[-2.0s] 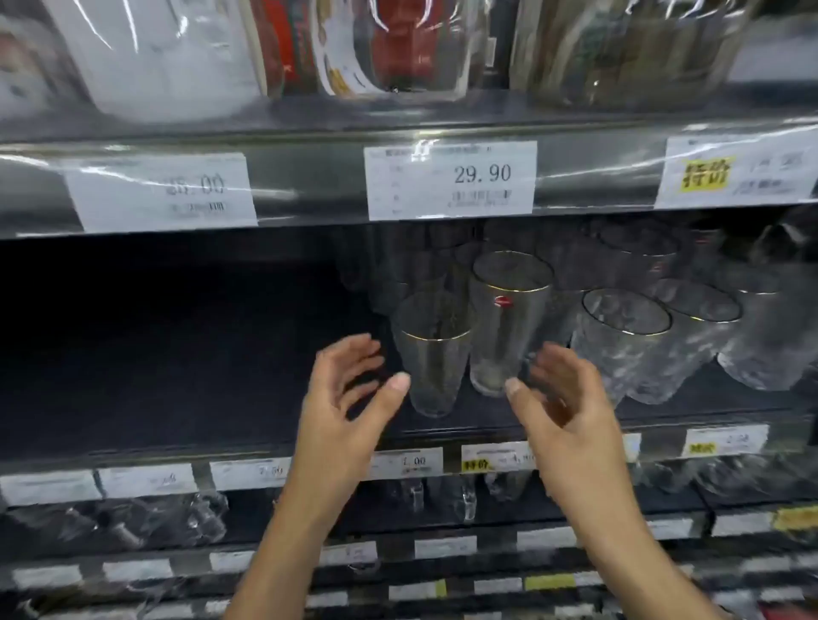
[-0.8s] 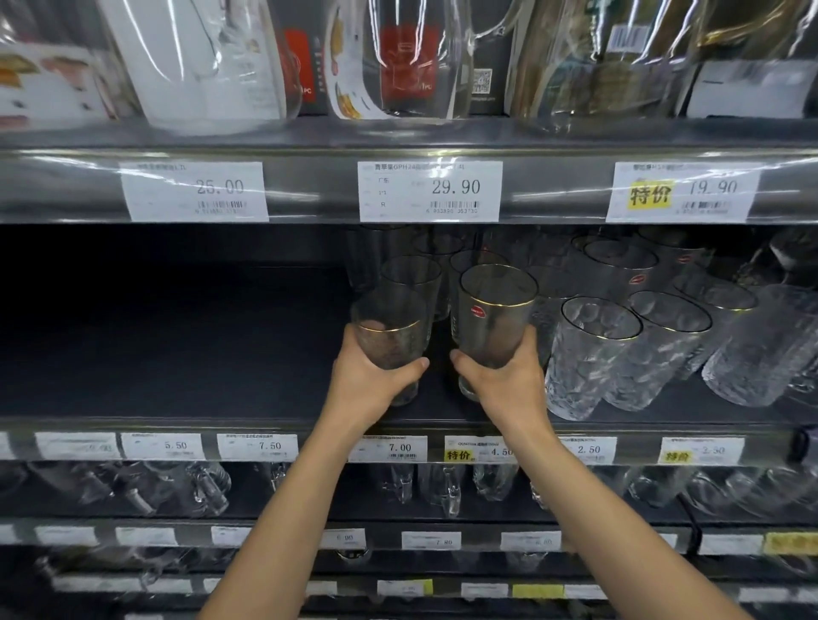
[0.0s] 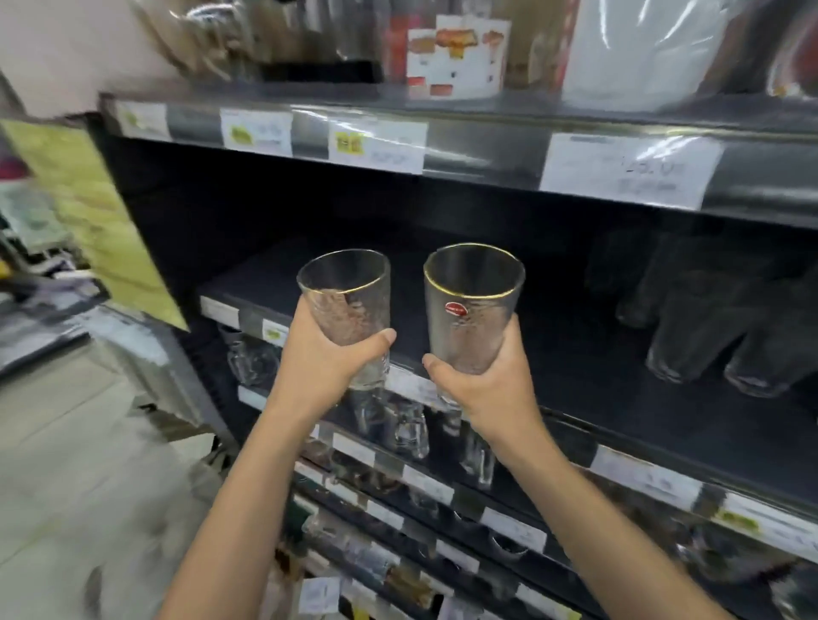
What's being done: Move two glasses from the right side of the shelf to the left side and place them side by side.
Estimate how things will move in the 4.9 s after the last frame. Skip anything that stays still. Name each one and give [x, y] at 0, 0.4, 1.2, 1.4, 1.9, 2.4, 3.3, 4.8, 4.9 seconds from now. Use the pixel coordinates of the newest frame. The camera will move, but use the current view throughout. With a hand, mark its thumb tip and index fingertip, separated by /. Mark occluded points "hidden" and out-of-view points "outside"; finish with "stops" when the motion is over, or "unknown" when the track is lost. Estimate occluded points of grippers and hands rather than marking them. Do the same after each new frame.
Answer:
short textured gold-rimmed glass: [349, 313] [192, 273] [257, 228] [255, 233] [232, 236] [240, 243] [239, 244] [282, 230] [295, 225]
tall gold-rimmed glass with red sticker: [469, 320] [277, 276] [324, 238] [318, 243] [306, 213] [318, 193] [318, 178] [307, 183] [307, 183]
left hand: [394, 333]/[347, 291] [234, 290]/[201, 256] [285, 248]/[278, 234] [280, 251]/[274, 242] [257, 254]/[253, 242] [264, 260]/[247, 237] [265, 265]/[248, 241] [305, 244]/[290, 230] [318, 237]/[303, 225]
right hand: [420, 359]/[465, 315] [253, 311]/[286, 270] [309, 263]/[339, 241] [305, 263]/[337, 246] [289, 230]/[328, 214] [299, 213]/[332, 199] [307, 202]/[337, 190] [335, 245]/[357, 239] [337, 266]/[359, 257]

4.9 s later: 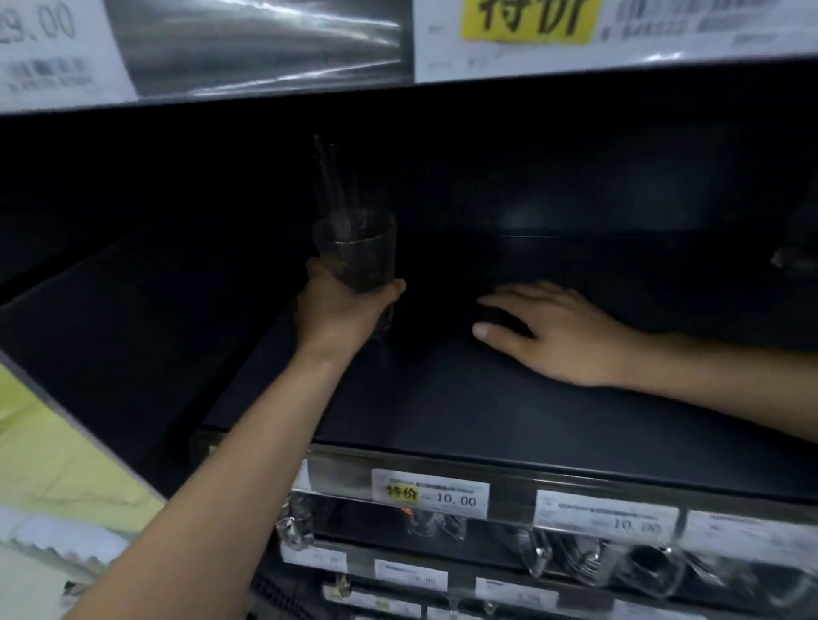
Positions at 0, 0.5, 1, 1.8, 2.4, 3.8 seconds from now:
short textured gold-rimmed glass: [359, 266] [404, 218] [401, 199] [398, 199] hidden hidden
left hand: [406, 279]/[355, 261] [433, 231]/[398, 221] [424, 213]/[401, 215] [417, 227]/[398, 229] [604, 337]/[599, 316] outside
right hand: [478, 327]/[475, 296] [496, 379]/[485, 324] [497, 376]/[483, 323] [493, 381]/[483, 325] outside outside

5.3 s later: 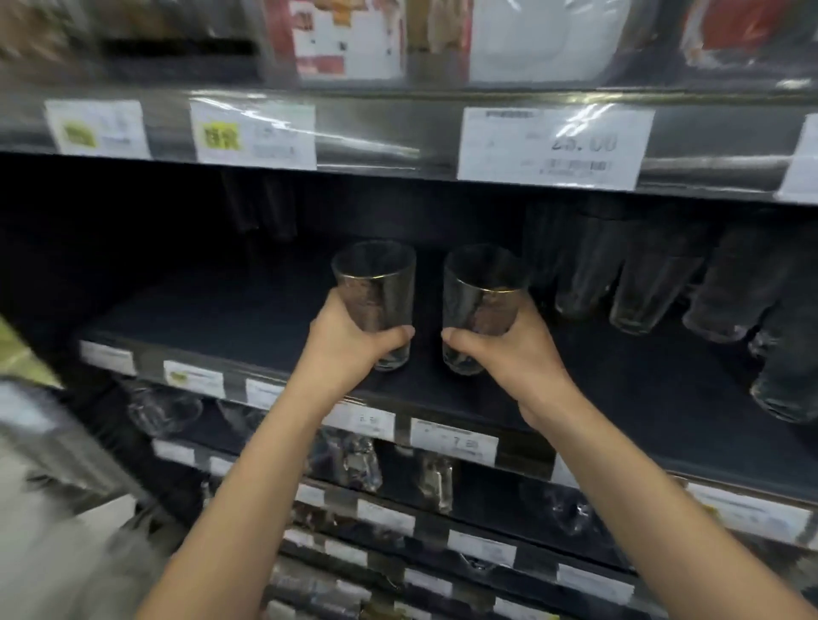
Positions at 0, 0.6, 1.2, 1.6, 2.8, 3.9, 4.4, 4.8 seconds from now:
short textured gold-rimmed glass: [378, 302] [224, 273] [240, 242] [250, 229] [262, 220] stops
short textured gold-rimmed glass: [481, 307] [295, 279] [295, 243] [303, 228] [316, 209] stops
left hand: [418, 328]/[376, 293] [242, 296]/[236, 272] [250, 262]/[245, 238] [258, 247]/[251, 229] [267, 238]/[268, 229] [249, 247]/[251, 241] [265, 279]/[271, 275] [367, 326]/[374, 328]
right hand: [440, 329]/[478, 289] [269, 298]/[297, 271] [265, 250]/[309, 235] [283, 247]/[311, 227] [297, 225]/[330, 216] [306, 256]/[330, 238] [343, 308]/[352, 297] [471, 408]/[485, 391]

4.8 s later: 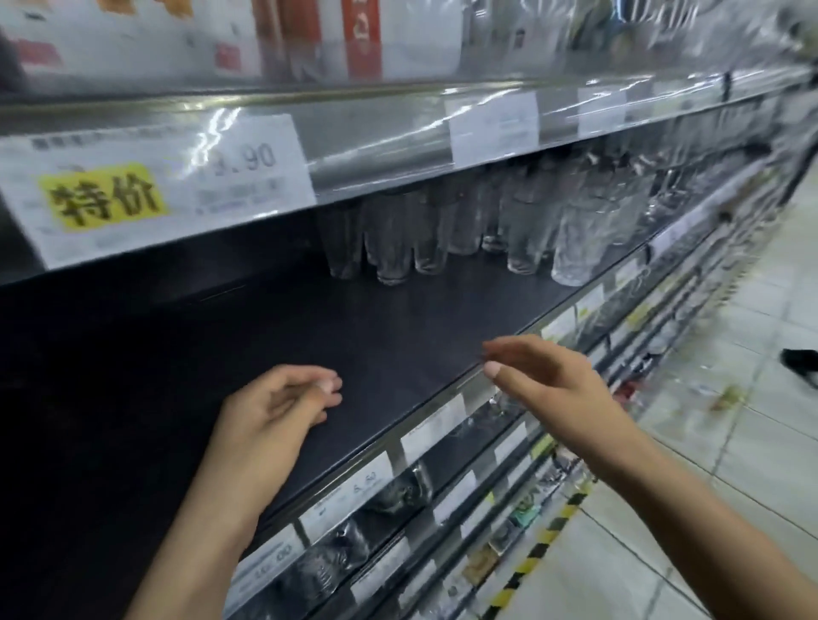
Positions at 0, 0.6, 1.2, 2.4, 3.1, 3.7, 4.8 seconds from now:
honeycomb-patterned gold-rimmed glass: [580, 240] [580, 240] [580, 240] [552, 242] [330, 339] [136, 368] [87, 322]
honeycomb-patterned gold-rimmed glass: hidden [604, 220] [604, 220] [623, 210] [426, 283] [231, 325] [173, 293]
left hand: [325, 385]/[338, 380] [574, 293]/[565, 281] [624, 244]/[563, 235] [596, 257]/[555, 245] [390, 343]/[321, 343] [196, 381]/[126, 365] [128, 341]/[73, 347]
right hand: [485, 368]/[479, 349] [646, 263]/[639, 256] [609, 235]/[617, 218] [605, 241]/[624, 206] [420, 317]/[419, 274] [212, 359]/[232, 308] [154, 320]/[189, 291]

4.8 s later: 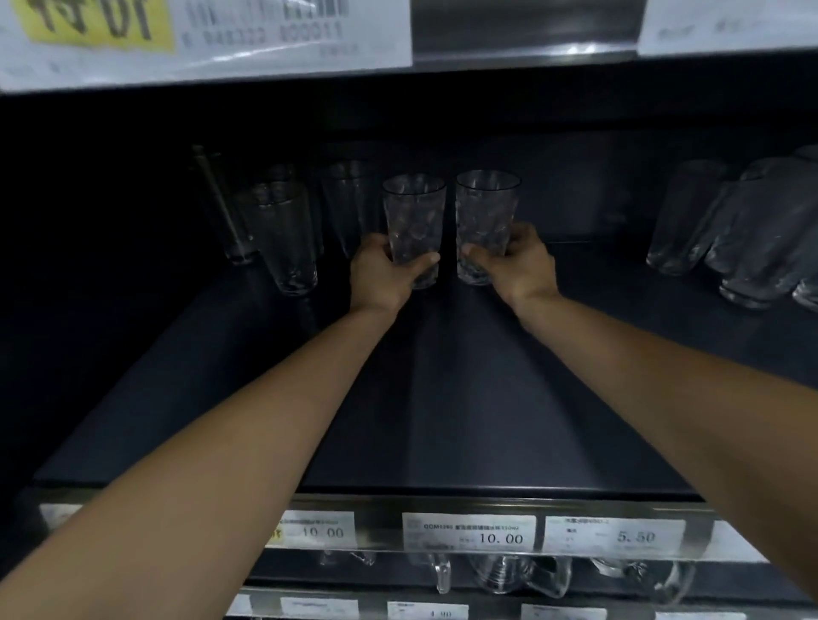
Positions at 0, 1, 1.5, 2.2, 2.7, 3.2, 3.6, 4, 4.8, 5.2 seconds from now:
honeycomb-patterned gold-rimmed glass: [414, 229] [412, 210] [412, 206] [412, 208] [420, 206] stops
honeycomb-patterned gold-rimmed glass: [484, 225] [475, 208] stops
tall clear gold-rimmed glass: [771, 233] [771, 233] [771, 233] [771, 233] [771, 233] [771, 233] [771, 233] [776, 220] [515, 280] [254, 298]
short textured gold-rimmed glass: [810, 275] [810, 275] [810, 275] [810, 275] [810, 275] [810, 275] [810, 275] outside [645, 275] [422, 311]
left hand: [436, 255]/[399, 246] [425, 231]/[403, 238] [426, 228]/[404, 232] [422, 230]/[403, 237] [485, 231]/[491, 237] outside/[763, 225] outside/[757, 230] outside/[750, 234] [573, 338]/[512, 305] [312, 353]/[253, 325]
right hand: [463, 244]/[496, 228] [461, 223]/[488, 215] [462, 221]/[486, 218] [466, 223]/[494, 218] [571, 243]/[576, 244] outside outside outside [649, 315]/[658, 260] [394, 356]/[416, 295]

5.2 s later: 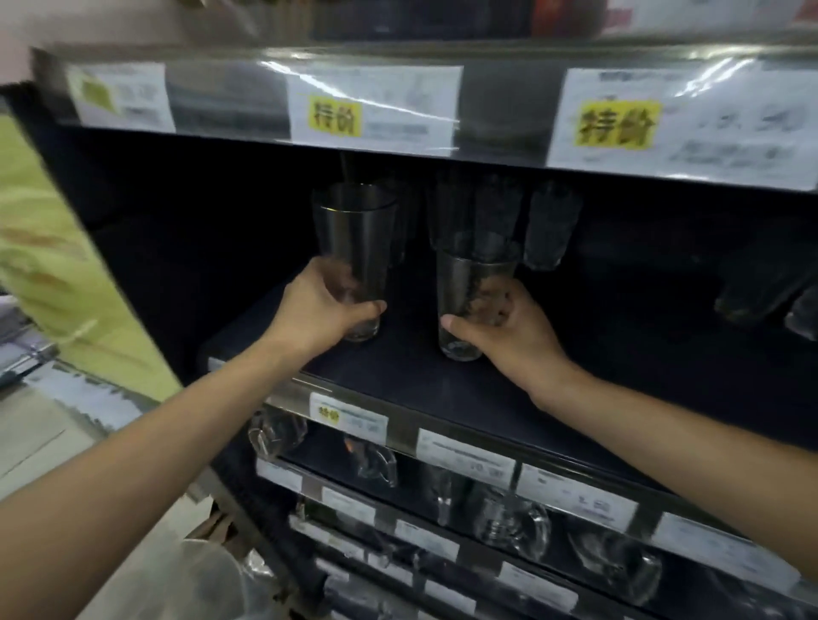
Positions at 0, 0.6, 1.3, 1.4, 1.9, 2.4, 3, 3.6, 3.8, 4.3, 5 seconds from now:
tall clear gold-rimmed glass: [357, 260] [321, 230] [331, 206] [332, 204] [335, 202] [334, 202] [330, 202] [328, 202] [327, 202] [330, 212] [330, 212]
short textured gold-rimmed glass: [473, 297] [435, 266] [438, 239] [439, 237] [441, 231] [440, 231] [436, 230] [431, 230] stops
left hand: [386, 305]/[352, 278] [344, 265]/[321, 247] [350, 237]/[321, 223] [350, 233]/[323, 218] [352, 228]/[327, 213] [352, 228]/[327, 213] [348, 228]/[328, 215] [345, 227]/[318, 213] [345, 226]/[316, 212] [339, 240]/[327, 232] [532, 309]/[554, 306]
right hand: [440, 319]/[471, 283] [399, 280]/[437, 264] [402, 245]/[447, 236] [403, 243]/[446, 235] [407, 235]/[451, 232] [407, 235]/[451, 234] [404, 235]/[448, 234] [402, 236]/[444, 233] [401, 236]/[445, 232] [403, 245]/[446, 238] [652, 325]/[651, 319]

